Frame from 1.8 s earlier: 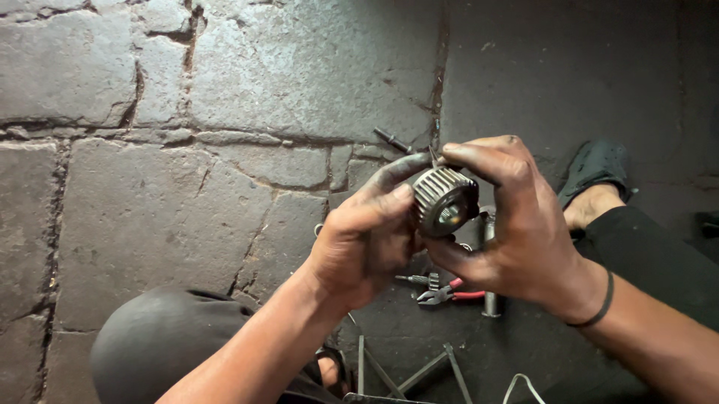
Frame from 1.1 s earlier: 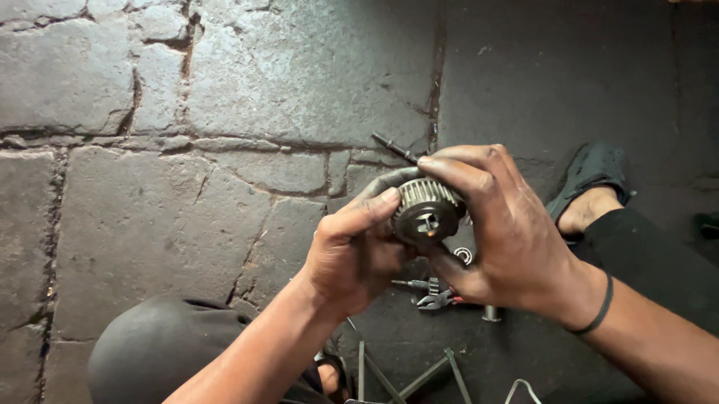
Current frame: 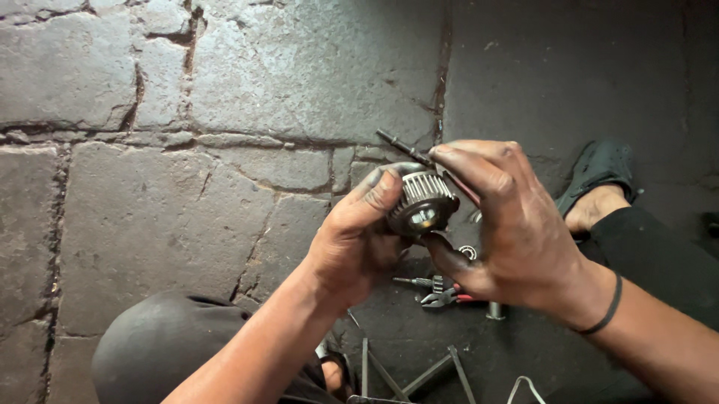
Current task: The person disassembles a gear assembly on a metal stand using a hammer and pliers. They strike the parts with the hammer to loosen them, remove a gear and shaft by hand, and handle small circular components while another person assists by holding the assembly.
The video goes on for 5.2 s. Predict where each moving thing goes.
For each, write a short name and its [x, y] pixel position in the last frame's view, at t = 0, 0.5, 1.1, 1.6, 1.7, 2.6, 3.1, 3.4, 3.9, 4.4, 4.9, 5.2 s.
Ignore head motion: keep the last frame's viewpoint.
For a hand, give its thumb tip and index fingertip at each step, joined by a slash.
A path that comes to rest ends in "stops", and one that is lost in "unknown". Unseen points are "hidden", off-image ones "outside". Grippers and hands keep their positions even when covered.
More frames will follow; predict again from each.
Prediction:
large helical steel gear: [422, 204] [412, 190] [417, 193] [401, 198] [402, 198] [396, 193] [390, 196] [401, 199] [425, 205] [438, 189] [473, 169] [457, 192]
left hand: [389, 172]/[429, 176] [386, 170]/[406, 161] [387, 169]/[407, 159] [364, 158]/[420, 179] [370, 163]/[414, 173] [359, 153]/[408, 176] [349, 160]/[412, 188] [369, 175]/[424, 192] [397, 172]/[437, 200] [377, 160]/[441, 202] [417, 231]/[401, 164] [421, 193]/[441, 206]
right hand: [432, 241]/[448, 154] [426, 239]/[423, 203] [426, 236]/[428, 201] [429, 234]/[450, 216] [428, 238]/[444, 212] [436, 227]/[437, 194] [435, 235]/[433, 190] [432, 232]/[434, 178] [426, 242]/[427, 153] [446, 211]/[465, 156] [480, 189]/[505, 141] [457, 220]/[494, 159]

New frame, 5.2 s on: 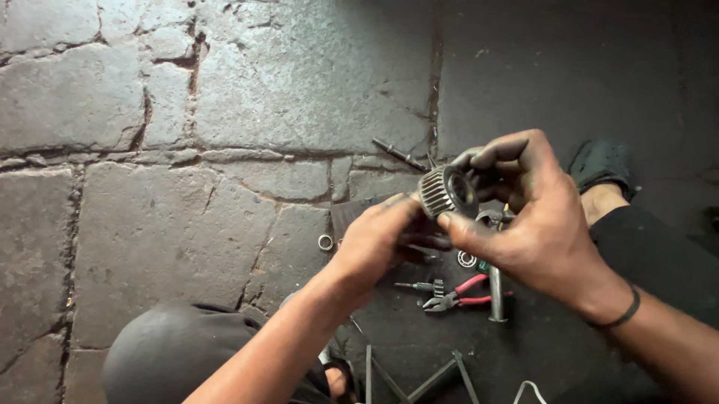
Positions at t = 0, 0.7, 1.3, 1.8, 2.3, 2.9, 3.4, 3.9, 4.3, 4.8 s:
large helical steel gear: [447, 195] [417, 210] [396, 212] [393, 212] [395, 212] [391, 207] [398, 209] [390, 204] [388, 208] [394, 212]
left hand: [416, 197]/[437, 209] [386, 180]/[428, 200] [372, 169]/[421, 190] [372, 168]/[413, 186] [377, 174]/[415, 191] [374, 164]/[411, 186] [384, 168]/[410, 200] [363, 162]/[399, 192] [360, 166]/[401, 211] [365, 171]/[404, 216]
right hand: [448, 223]/[482, 162] [423, 255]/[443, 176] [425, 264]/[417, 228] [422, 260]/[415, 222] [427, 255]/[408, 222] [429, 244]/[416, 213] [436, 235]/[414, 219] [449, 216]/[437, 195] [444, 225]/[433, 199] [416, 250]/[421, 182]

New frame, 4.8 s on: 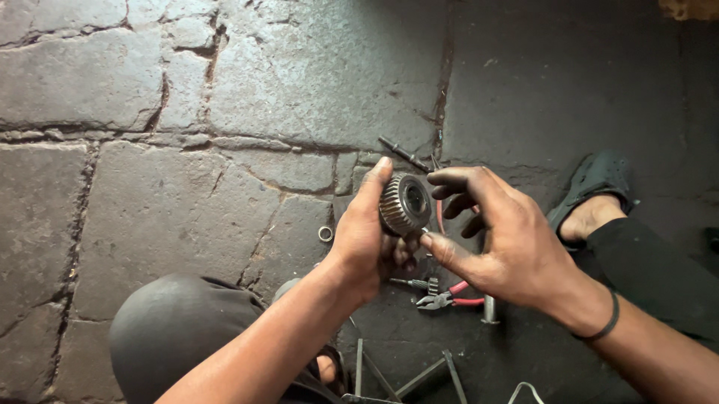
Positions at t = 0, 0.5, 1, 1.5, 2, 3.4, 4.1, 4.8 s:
large helical steel gear: [406, 204] [406, 210] [408, 218] [408, 219] [414, 225] [418, 227] [417, 230] [390, 197]
left hand: [380, 162]/[416, 209] [382, 167]/[423, 216] [391, 166]/[434, 211] [390, 169]/[433, 216] [397, 181]/[447, 215] [399, 177]/[440, 214] [408, 186]/[436, 213] [366, 148]/[402, 183]
right hand: [427, 241]/[435, 175] [425, 246]/[431, 178] [424, 259]/[427, 182] [422, 260]/[426, 185] [418, 273]/[426, 190] [420, 269]/[426, 190] [419, 271]/[426, 191] [489, 180]/[486, 149]

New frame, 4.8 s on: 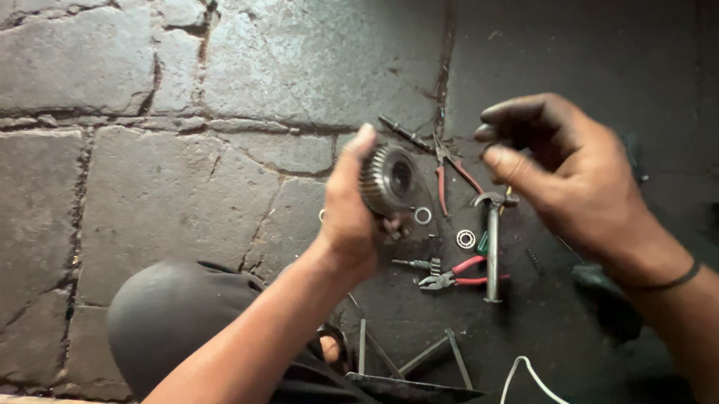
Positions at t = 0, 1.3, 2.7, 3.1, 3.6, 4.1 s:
large helical steel gear: [389, 180] [246, 140] [320, 162] [304, 149] [284, 140] [274, 136]
splined shaft with small pinion gear: [421, 265] [421, 265] [459, 181] [446, 204] [396, 224] [372, 223]
left hand: [363, 129]/[401, 165] [181, 90]/[276, 144] [295, 107]/[334, 146] [266, 93]/[317, 142] [242, 85]/[287, 127] [231, 83]/[278, 125]
right hand: [490, 160]/[487, 129] [450, 249]/[460, 241] [486, 191]/[472, 171] [461, 212]/[463, 198] [401, 241]/[408, 210] [371, 237]/[380, 214]

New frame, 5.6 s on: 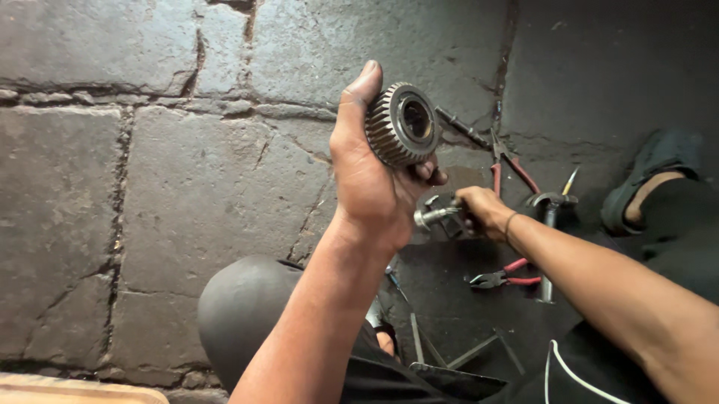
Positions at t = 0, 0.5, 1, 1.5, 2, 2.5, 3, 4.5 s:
large helical steel gear: [402, 125] [431, 128] [459, 149] [456, 144] [440, 139] [396, 132] [389, 123] [478, 176]
splined shaft with small pinion gear: [452, 211] [495, 213] [544, 214] [526, 219] [515, 212] [500, 201] [510, 214] [533, 235]
round bearing with steel sleeve: [428, 215] [482, 229] [519, 212] [512, 212] [522, 188] [478, 167] [477, 161] [511, 237]
left hand: [363, 69]/[412, 116] [399, 78]/[435, 120] [419, 107]/[464, 136] [416, 94]/[467, 131] [393, 93]/[459, 123] [346, 99]/[423, 118] [337, 96]/[426, 109] [449, 139]/[485, 178]
right hand: [455, 198]/[456, 206] [503, 203]/[492, 213] [565, 198]/[558, 216] [538, 194]/[545, 236] [534, 186]/[517, 226] [535, 191]/[509, 214] [541, 198]/[521, 225] [516, 244]/[531, 210]

